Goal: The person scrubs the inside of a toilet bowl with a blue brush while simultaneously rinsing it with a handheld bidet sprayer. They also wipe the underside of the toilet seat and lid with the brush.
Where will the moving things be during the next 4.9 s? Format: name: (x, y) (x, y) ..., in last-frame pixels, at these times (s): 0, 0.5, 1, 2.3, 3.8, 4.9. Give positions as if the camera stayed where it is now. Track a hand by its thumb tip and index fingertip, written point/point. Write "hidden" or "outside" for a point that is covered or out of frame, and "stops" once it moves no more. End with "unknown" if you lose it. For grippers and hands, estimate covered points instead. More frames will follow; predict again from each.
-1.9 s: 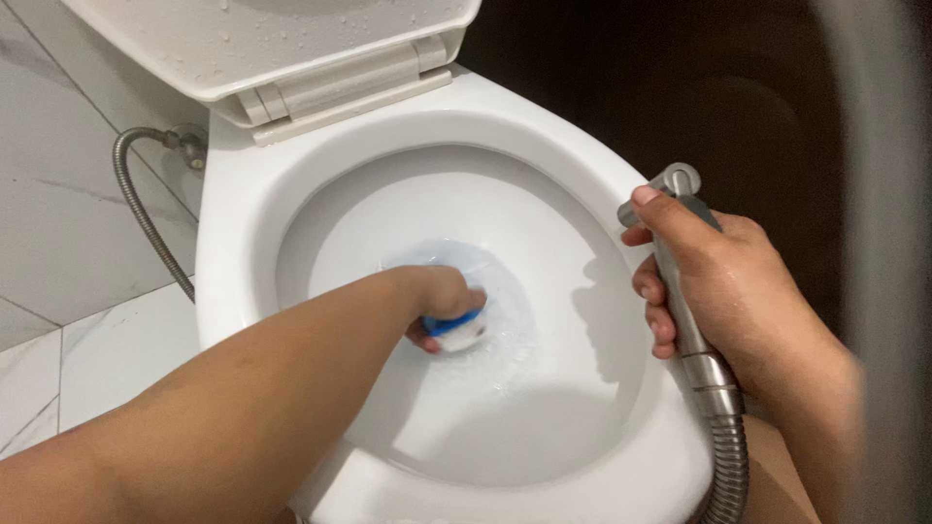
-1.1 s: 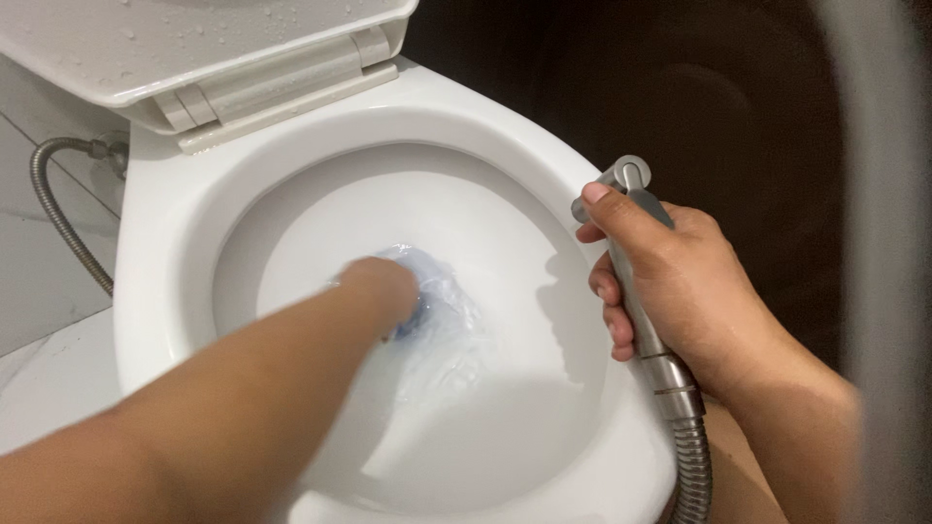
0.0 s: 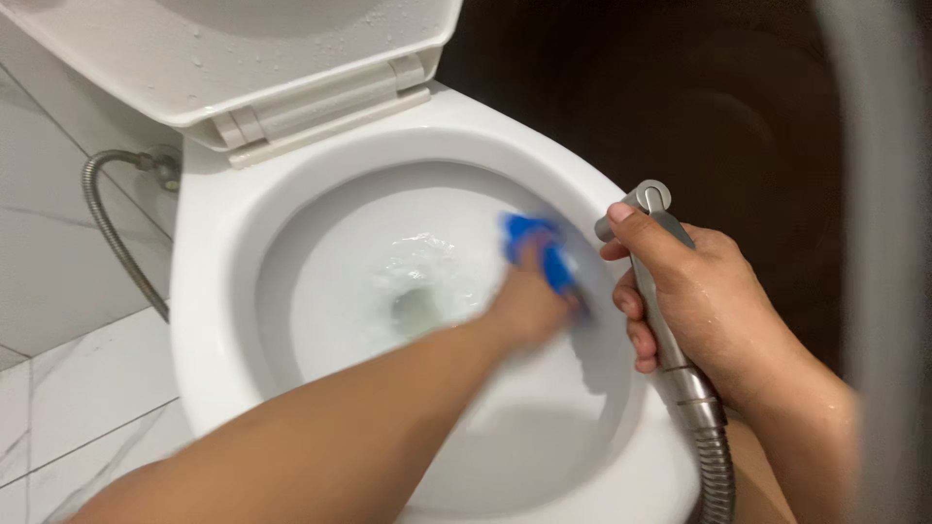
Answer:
blue scrub brush: (545, 262) (389, 438) (337, 206) (340, 382) (398, 356) (489, 411)
metal bidet sprayer with hose: (658, 306) (661, 313) (666, 313) (672, 309) stops
left hand: (580, 288)/(545, 215) (405, 457)/(452, 438) (348, 277)/(359, 261) (364, 388)/(404, 379) (400, 380)/(414, 375) (498, 440)/(508, 424)
right hand: (619, 209)/(604, 262) (622, 215)/(617, 265) (630, 211)/(613, 267) (632, 212)/(621, 267) (638, 211)/(621, 263) (643, 204)/(638, 258)

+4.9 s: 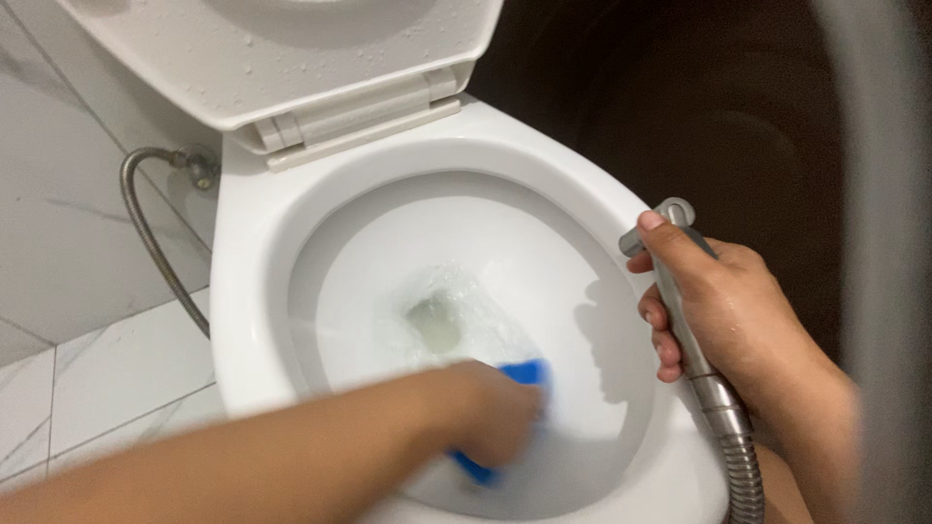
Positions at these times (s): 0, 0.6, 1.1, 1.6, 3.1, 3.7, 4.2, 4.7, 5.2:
blue scrub brush: (498, 418) (595, 385) (527, 401) (511, 412) (408, 384) (383, 289) (380, 260) (564, 255) (524, 338)
metal bidet sprayer with hose: (683, 317) (678, 318) (685, 316) (660, 351) (676, 338) (665, 337) (683, 332) (715, 315) (678, 328)
left hand: (507, 446)/(517, 431) (610, 416)/(614, 377) (546, 425)/(552, 405) (526, 436)/(555, 410) (434, 416)/(463, 397) (355, 329)/(387, 318) (397, 250)/(422, 225) (560, 255)/(572, 212) (520, 335)/(554, 325)
right hand: (650, 221)/(645, 272) (623, 248)/(630, 283) (626, 253)/(633, 292) (595, 278)/(628, 348) (692, 234)/(613, 299) (680, 234)/(591, 298) (710, 234)/(621, 283) (778, 217)/(657, 265) (704, 228)/(629, 287)

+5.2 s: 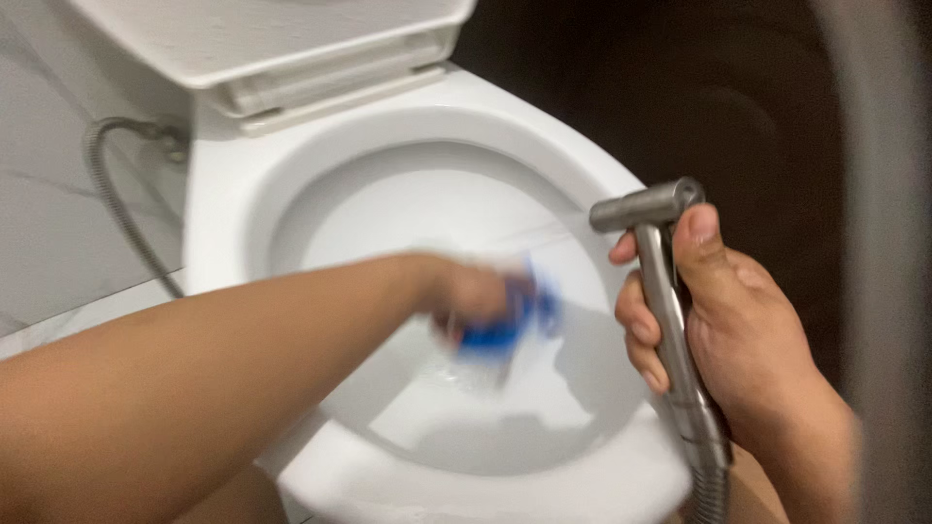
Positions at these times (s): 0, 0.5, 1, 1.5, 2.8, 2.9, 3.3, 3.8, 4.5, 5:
blue scrub brush: (504, 317) (408, 278) (406, 262) (393, 248) (591, 327) (576, 400) (612, 337) (608, 275) (501, 189) (481, 194)
metal bidet sprayer with hose: (667, 309) (652, 310) (639, 295) (646, 285) (671, 340) (679, 340) (699, 330) (737, 335) (715, 312) (703, 318)
left hand: (500, 315)/(535, 305) (409, 291)/(427, 244) (388, 268)/(382, 264) (380, 264)/(379, 264) (576, 382)/(541, 386) (527, 435)/(519, 413) (570, 384)/(553, 275) (632, 269)/(559, 215) (522, 186)/(459, 144) (522, 204)/(468, 141)
right hand: (701, 203)/(617, 266) (701, 211)/(606, 269) (684, 200)/(590, 261) (706, 192)/(597, 248) (726, 220)/(617, 279) (738, 221)/(619, 277) (749, 225)/(658, 277) (847, 246)/(721, 280) (820, 215)/(687, 267) (802, 213)/(676, 270)

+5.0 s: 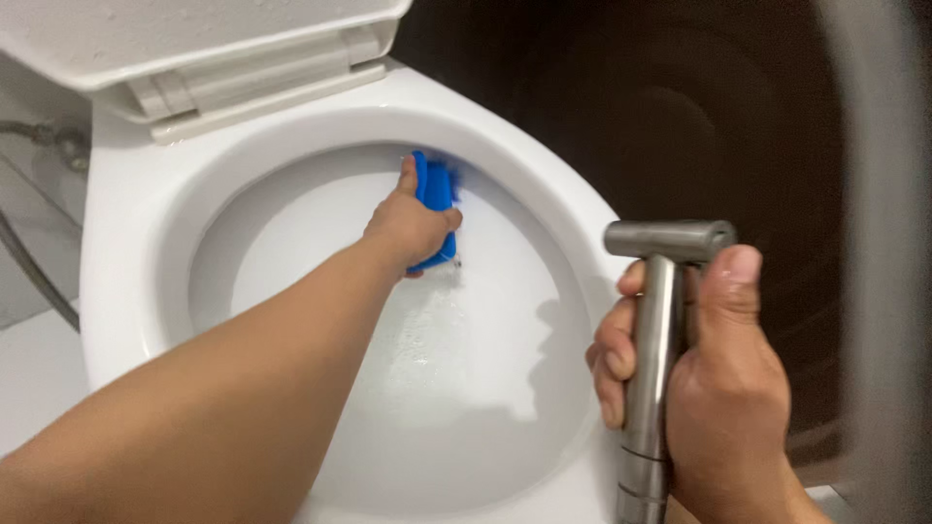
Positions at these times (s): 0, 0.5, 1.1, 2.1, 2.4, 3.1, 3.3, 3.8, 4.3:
blue scrub brush: (434, 210) (456, 222) (378, 421) (531, 423) (316, 361) (294, 178) (200, 236) (270, 233) (290, 250)
metal bidet sprayer with hose: (654, 354) (657, 350) (656, 351) (644, 369) (651, 367) (651, 358) (657, 356) (478, 398) (507, 389)
left hand: (476, 221)/(421, 154) (486, 232)/(427, 161) (374, 470)/(454, 422) (555, 467)/(558, 354) (300, 397)/(371, 328) (248, 224)/(312, 153) (185, 306)/(265, 185) (232, 290)/(307, 207) (245, 314)/(311, 220)
right hand: (751, 248)/(627, 300) (761, 245)/(629, 295) (747, 240)/(630, 293) (727, 259)/(609, 304) (725, 258)/(619, 306) (732, 240)/(629, 299) (737, 246)/(634, 303) (503, 288)/(433, 345) (529, 278)/(467, 339)

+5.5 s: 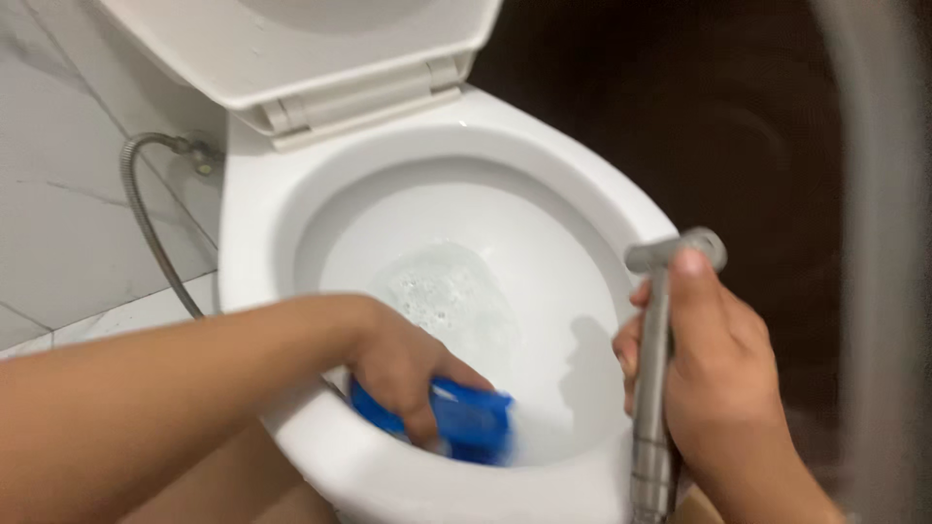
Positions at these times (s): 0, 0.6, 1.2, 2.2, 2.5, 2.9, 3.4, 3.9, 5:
blue scrub brush: (440, 415) (420, 398) (433, 412) (462, 412) (554, 398) (540, 235) (565, 262) (575, 269) (633, 229)
metal bidet sprayer with hose: (654, 361) (645, 359) (632, 358) (639, 361) (643, 362) (644, 353) (659, 343) (648, 342) (655, 347)
left hand: (439, 462)/(503, 402) (407, 443)/(470, 382) (433, 455)/(482, 392) (501, 449)/(523, 369) (609, 381)/(586, 346) (556, 207)/(518, 203) (597, 242)/(557, 217) (608, 286)/(544, 219) (615, 257)/(656, 179)
right hand: (693, 254)/(639, 312) (677, 250)/(625, 315) (652, 247)/(612, 323) (686, 258)/(620, 308) (709, 264)/(622, 300) (719, 261)/(623, 292) (734, 259)/(639, 291) (725, 262)/(633, 285) (733, 263)/(645, 295)

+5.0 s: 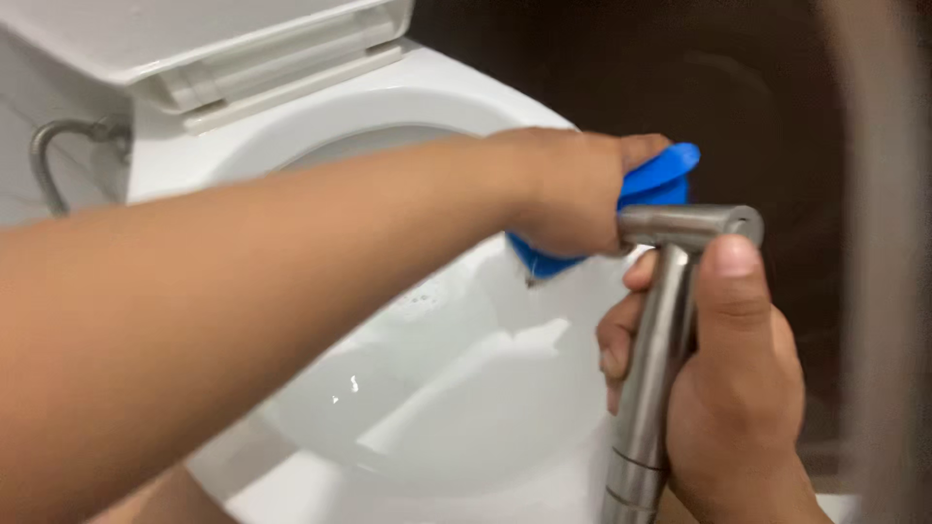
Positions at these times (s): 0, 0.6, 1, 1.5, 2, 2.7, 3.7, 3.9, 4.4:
blue scrub brush: (619, 201) (647, 170) (649, 167) (367, 109) (136, 203) (194, 219) (484, 74) (588, 120) (625, 154)
metal bidet sprayer with hose: (654, 357) (668, 353) (672, 360) (677, 376) (677, 367) (666, 379) (682, 358) (680, 361) (689, 371)
left hand: (599, 236)/(643, 138) (633, 209)/(683, 102) (588, 216)/(632, 101) (356, 140)/(365, 52) (149, 254)/(117, 135) (207, 269)/(209, 153) (487, 113)/(490, 5) (576, 180)/(587, 47) (593, 213)/(615, 94)
right hand: (751, 248)/(638, 288) (771, 237)/(654, 284) (769, 238)/(649, 290) (764, 256)/(649, 303) (735, 249)/(655, 302) (715, 257)/(642, 313) (767, 255)/(656, 297) (758, 254)/(653, 298) (784, 259)/(663, 301)

